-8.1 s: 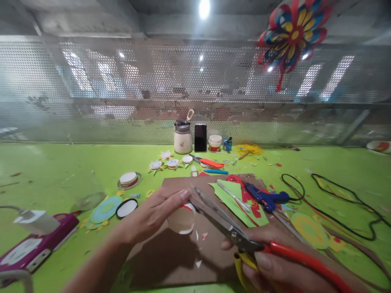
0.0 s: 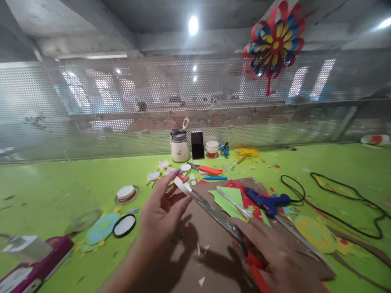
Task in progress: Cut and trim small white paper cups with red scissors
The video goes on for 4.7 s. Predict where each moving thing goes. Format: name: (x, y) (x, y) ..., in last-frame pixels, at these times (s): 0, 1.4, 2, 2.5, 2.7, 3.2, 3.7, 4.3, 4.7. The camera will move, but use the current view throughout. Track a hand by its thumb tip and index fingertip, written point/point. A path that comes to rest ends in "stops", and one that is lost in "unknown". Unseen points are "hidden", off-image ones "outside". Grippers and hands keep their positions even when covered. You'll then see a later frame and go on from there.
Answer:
small white paper cup base with red marking: (183, 186) (192, 192) stops
large scissors with red and yellow handles: (238, 234) hidden (245, 228) (245, 229) (246, 230) (245, 230) (245, 231) (245, 232) (244, 234)
left hand: (190, 196)/(180, 172) (193, 204)/(192, 180) (196, 204)/(193, 181) (198, 204)/(193, 182) (197, 205)/(194, 182) (196, 206)/(194, 182) (197, 205)/(194, 183) (195, 205)/(192, 184) (194, 204)/(191, 184)

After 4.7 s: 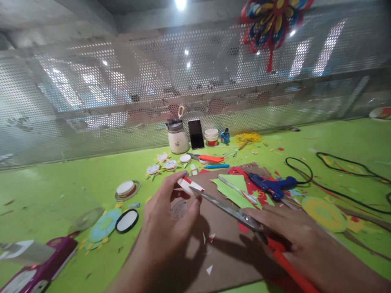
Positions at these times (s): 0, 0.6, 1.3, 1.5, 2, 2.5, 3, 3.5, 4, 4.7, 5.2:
small white paper cup base with red marking: (190, 186) (187, 187) (223, 207) (234, 214) (221, 204) (234, 212) (235, 214) (235, 215) (234, 216) (222, 203) (220, 203)
large scissors with red and yellow handles: (250, 222) (252, 221) (259, 196) (259, 214) (267, 197) (257, 205) (259, 204) (256, 212) (246, 212) (255, 193) (269, 189)
left hand: (194, 197)/(189, 175) (194, 197)/(188, 177) (222, 223)/(228, 195) (229, 229)/(241, 200) (225, 226)/(230, 193) (226, 226)/(237, 198) (232, 228)/(243, 200) (234, 230)/(240, 203) (233, 225)/(237, 208) (224, 215)/(224, 192) (223, 216)/(220, 188)
right hand: (272, 234)/(241, 215) (259, 230)/(239, 213) (250, 216)/(242, 193) (246, 222)/(239, 202) (251, 213)/(247, 193) (242, 222)/(236, 199) (249, 224)/(243, 203) (247, 227)/(234, 200) (250, 231)/(234, 201) (243, 216)/(239, 196) (251, 206)/(249, 191)

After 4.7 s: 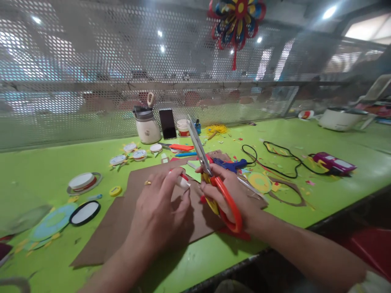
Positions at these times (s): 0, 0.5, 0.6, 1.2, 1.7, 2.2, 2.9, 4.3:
small white paper cup base with red marking: (182, 181) (181, 182) (181, 181) (167, 173) (172, 175) (181, 179) (181, 175) (145, 162)
large scissors with red and yellow handles: (208, 171) (217, 165) (215, 168) (209, 178) (203, 178) (203, 167) (204, 163) (199, 192)
left hand: (184, 192)/(184, 172) (183, 192)/(181, 170) (183, 191)/(178, 168) (172, 178)/(169, 159) (161, 174)/(166, 161) (181, 180)/(179, 169) (181, 181)/(184, 166) (133, 161)/(136, 147)
right hand: (198, 189)/(197, 174) (203, 179)/(204, 169) (202, 181)/(202, 170) (199, 188)/(197, 180) (195, 193)/(192, 186) (188, 176)/(185, 174) (188, 174)/(186, 165) (196, 205)/(187, 204)

